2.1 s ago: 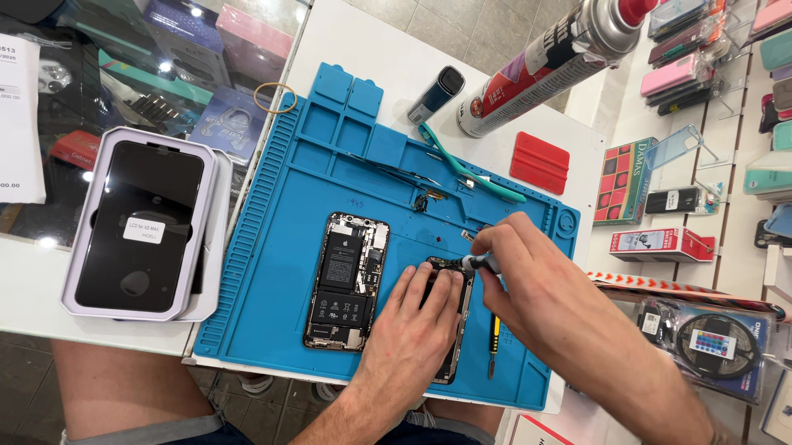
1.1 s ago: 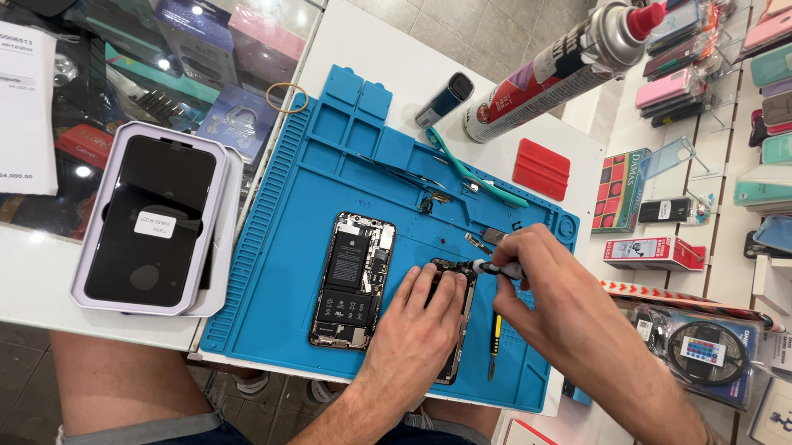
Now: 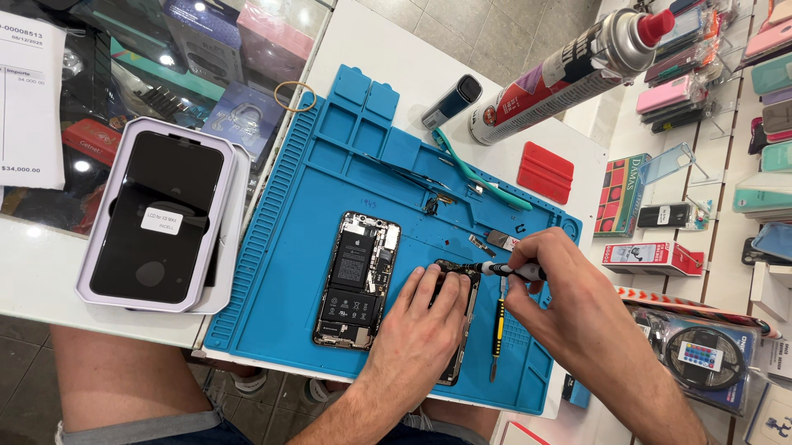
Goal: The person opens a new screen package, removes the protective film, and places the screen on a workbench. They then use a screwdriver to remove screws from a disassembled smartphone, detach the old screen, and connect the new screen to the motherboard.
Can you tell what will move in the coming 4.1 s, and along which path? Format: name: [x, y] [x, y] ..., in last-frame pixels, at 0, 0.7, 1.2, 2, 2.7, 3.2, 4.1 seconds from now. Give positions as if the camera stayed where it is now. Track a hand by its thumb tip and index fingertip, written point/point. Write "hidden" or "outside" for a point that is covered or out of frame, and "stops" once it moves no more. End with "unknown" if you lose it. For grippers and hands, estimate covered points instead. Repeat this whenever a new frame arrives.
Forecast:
black and white precision screwdriver: [511, 271] [510, 270] [509, 269] [517, 272] [521, 316] [509, 318] [508, 318]
left hand: [465, 318]/[467, 276] [465, 315]/[466, 275] [465, 317]/[466, 276] [463, 316]/[464, 274] [460, 313]/[458, 271] [445, 307]/[455, 273] [444, 307]/[454, 274]
right hand: [512, 281]/[514, 270] [507, 280]/[512, 269] [508, 279]/[513, 270] [516, 283]/[525, 270] [489, 283]/[496, 277] [472, 283]/[476, 283] [471, 280]/[473, 283]

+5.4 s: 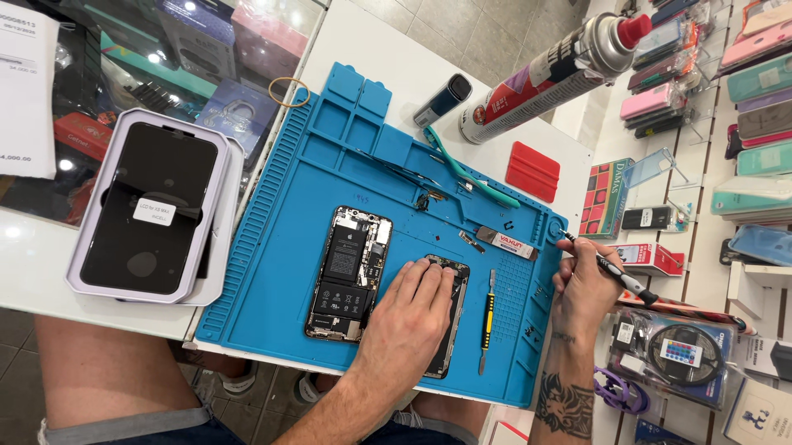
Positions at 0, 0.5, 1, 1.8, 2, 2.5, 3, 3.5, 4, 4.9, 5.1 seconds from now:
black and white precision screwdriver: [609, 267] [614, 266] [619, 264] [626, 257] [629, 278] [506, 319] [481, 317] [511, 320] stops
small black earpiece flex assembly: [449, 263] [449, 263] [449, 263] [449, 263] [449, 263] [449, 263] [449, 263] [449, 269] [451, 270] [475, 274] [485, 284]
left hand: [432, 308]/[449, 270] [443, 301]/[451, 269] [446, 299]/[451, 270] [445, 300]/[450, 270] [428, 301]/[449, 267] [454, 292]/[452, 286] [466, 308]/[456, 309] [463, 308]/[447, 315] [463, 308]/[449, 315] [469, 325]/[453, 330] [450, 331]/[447, 337]
right hand: [580, 240]/[583, 246] [582, 238]/[581, 245] [592, 233]/[588, 246] [596, 227]/[596, 245] [596, 240]/[595, 249] [477, 331]/[495, 334] [487, 307]/[497, 279] [456, 280]/[455, 262] [458, 280]/[458, 260] [478, 281]/[476, 265] [494, 290]/[478, 276]

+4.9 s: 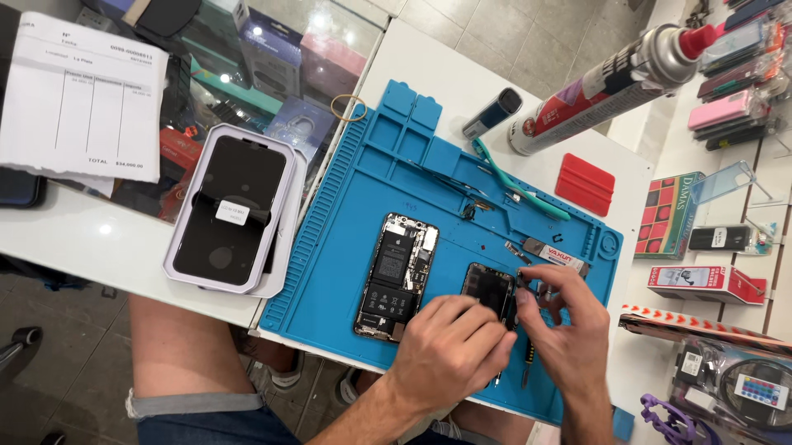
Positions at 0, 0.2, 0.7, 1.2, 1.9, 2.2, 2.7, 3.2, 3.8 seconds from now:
small black earpiece flex assembly: [521, 284] [532, 295] [486, 336] [465, 337] [438, 336] [435, 334] [422, 214] [377, 198] [386, 197]
new black phone screen with sticker: [229, 210] [229, 210] [229, 210] [229, 210] [229, 210] [229, 210] [229, 210] [229, 210] [238, 192]
left hand: [514, 332]/[497, 336] [494, 335]/[491, 342] [498, 351]/[492, 332] [456, 332]/[461, 337] [433, 334]/[439, 336] [410, 320]/[435, 328] [420, 314]/[381, 254] [262, 230]/[205, 195] [272, 229]/[171, 163]
right hand: [523, 291]/[522, 275] [541, 300]/[524, 286] [488, 350]/[492, 319] [504, 325]/[518, 339] [456, 342]/[448, 344] [459, 339]/[449, 343] [446, 214]/[432, 226] [398, 182]/[403, 215] [408, 326]/[400, 321]

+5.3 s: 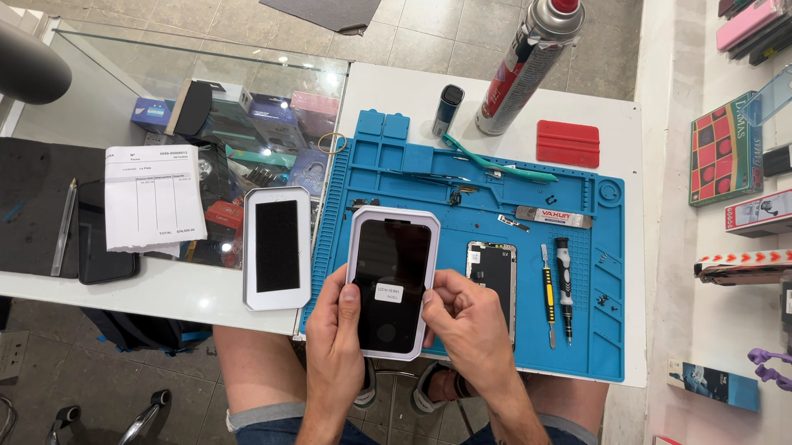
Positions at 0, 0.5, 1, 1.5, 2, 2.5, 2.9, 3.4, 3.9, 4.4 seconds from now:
new black phone screen with sticker: [391, 286] [387, 286] [383, 283] [379, 282] [348, 263] [316, 284] [323, 291] [399, 287] [513, 324] [538, 336]
lavender foam-lined packaging tray: [391, 283] [389, 283] [386, 280] [383, 274] [371, 263] [384, 260] [373, 260] [325, 271] [258, 251] [268, 245]
left hand: [350, 287]/[367, 269] [349, 289]/[365, 271] [346, 289]/[363, 268] [344, 281]/[363, 263] [338, 281]/[349, 260] [334, 358]/[332, 324] [334, 307]/[335, 264] [303, 284]/[296, 265] [256, 251]/[228, 246] [298, 256]/[220, 239]
right hand: [424, 291]/[410, 295] [420, 292]/[413, 301] [417, 288]/[401, 289] [410, 288]/[404, 271] [350, 321]/[351, 279] [307, 329]/[323, 291] [328, 329]/[345, 285] [435, 294]/[425, 276] [540, 324]/[502, 306] [575, 340]/[518, 312]

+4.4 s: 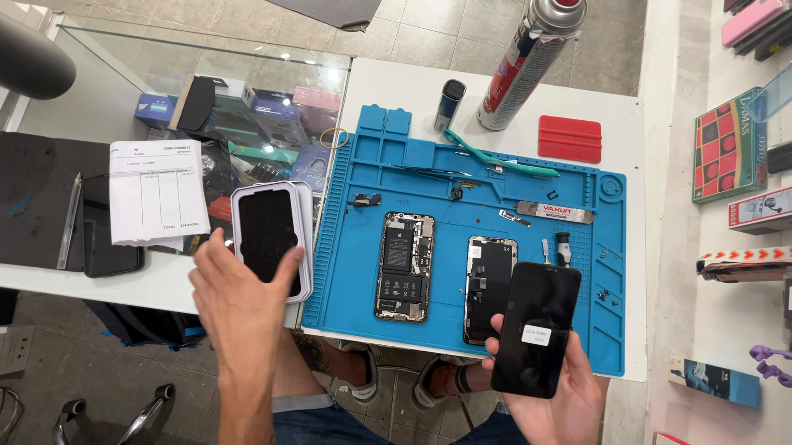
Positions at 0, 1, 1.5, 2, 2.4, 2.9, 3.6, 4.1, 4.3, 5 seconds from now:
new black phone screen with sticker: [537, 330] [539, 338] [506, 313] [421, 253] [441, 285] [525, 292] [455, 278] [441, 259] [440, 257] [442, 264]
lavender foam-lined packaging tray: [270, 240] [266, 236] [342, 266] [351, 262] [390, 274] [444, 272] stops
old detached phone screen: [490, 289] [490, 289] [490, 289] [490, 289] [490, 289] [499, 286] [513, 285] stops
opened smartphone body with battery: [405, 267] [405, 267] [405, 267] [388, 259] [371, 259] stops
left hand: [299, 251]/[222, 234] [312, 250]/[233, 224] [368, 289]/[309, 244] [376, 286]/[323, 247] [420, 310]/[358, 254] [474, 305]/[409, 249] [424, 303]/[409, 260] [427, 329]/[406, 279] [422, 323]/[408, 278] [359, 205]/[346, 180]
right hand: [574, 334]/[518, 306] [579, 344]/[525, 309] [545, 321]/[497, 282] [444, 263]/[427, 242] [453, 315]/[456, 281] [548, 313]/[536, 285] [433, 288]/[479, 289] [415, 266]/[462, 259] [413, 265]/[460, 261] [455, 334]/[448, 321]

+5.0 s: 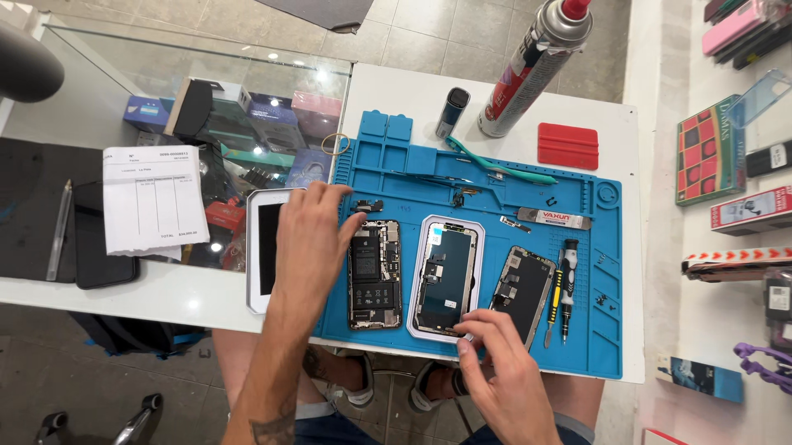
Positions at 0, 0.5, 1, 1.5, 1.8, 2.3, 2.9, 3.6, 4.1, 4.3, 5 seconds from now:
small black earpiece flex assembly: [368, 206] [405, 249] [453, 297] [480, 280] [491, 241] [469, 198] [464, 198] [431, 171] [266, 261] [267, 269] [278, 268]
left hand: [363, 215]/[350, 190] [398, 249]/[405, 245] [441, 290]/[451, 286] [428, 261]/[434, 255] [437, 177]/[435, 178] [457, 188]/[465, 188] [451, 187]/[463, 186] [431, 177]/[436, 162] [272, 268]/[268, 251] [273, 276]/[270, 260] [289, 271]/[275, 248]
right hand: [461, 344]/[454, 331] [440, 309]/[438, 281] [464, 311]/[465, 287] [487, 296]/[488, 271] [497, 250]/[500, 233] [466, 211]/[473, 183] [465, 210]/[475, 186] [486, 201]/[494, 178] [491, 201]/[482, 199] stops

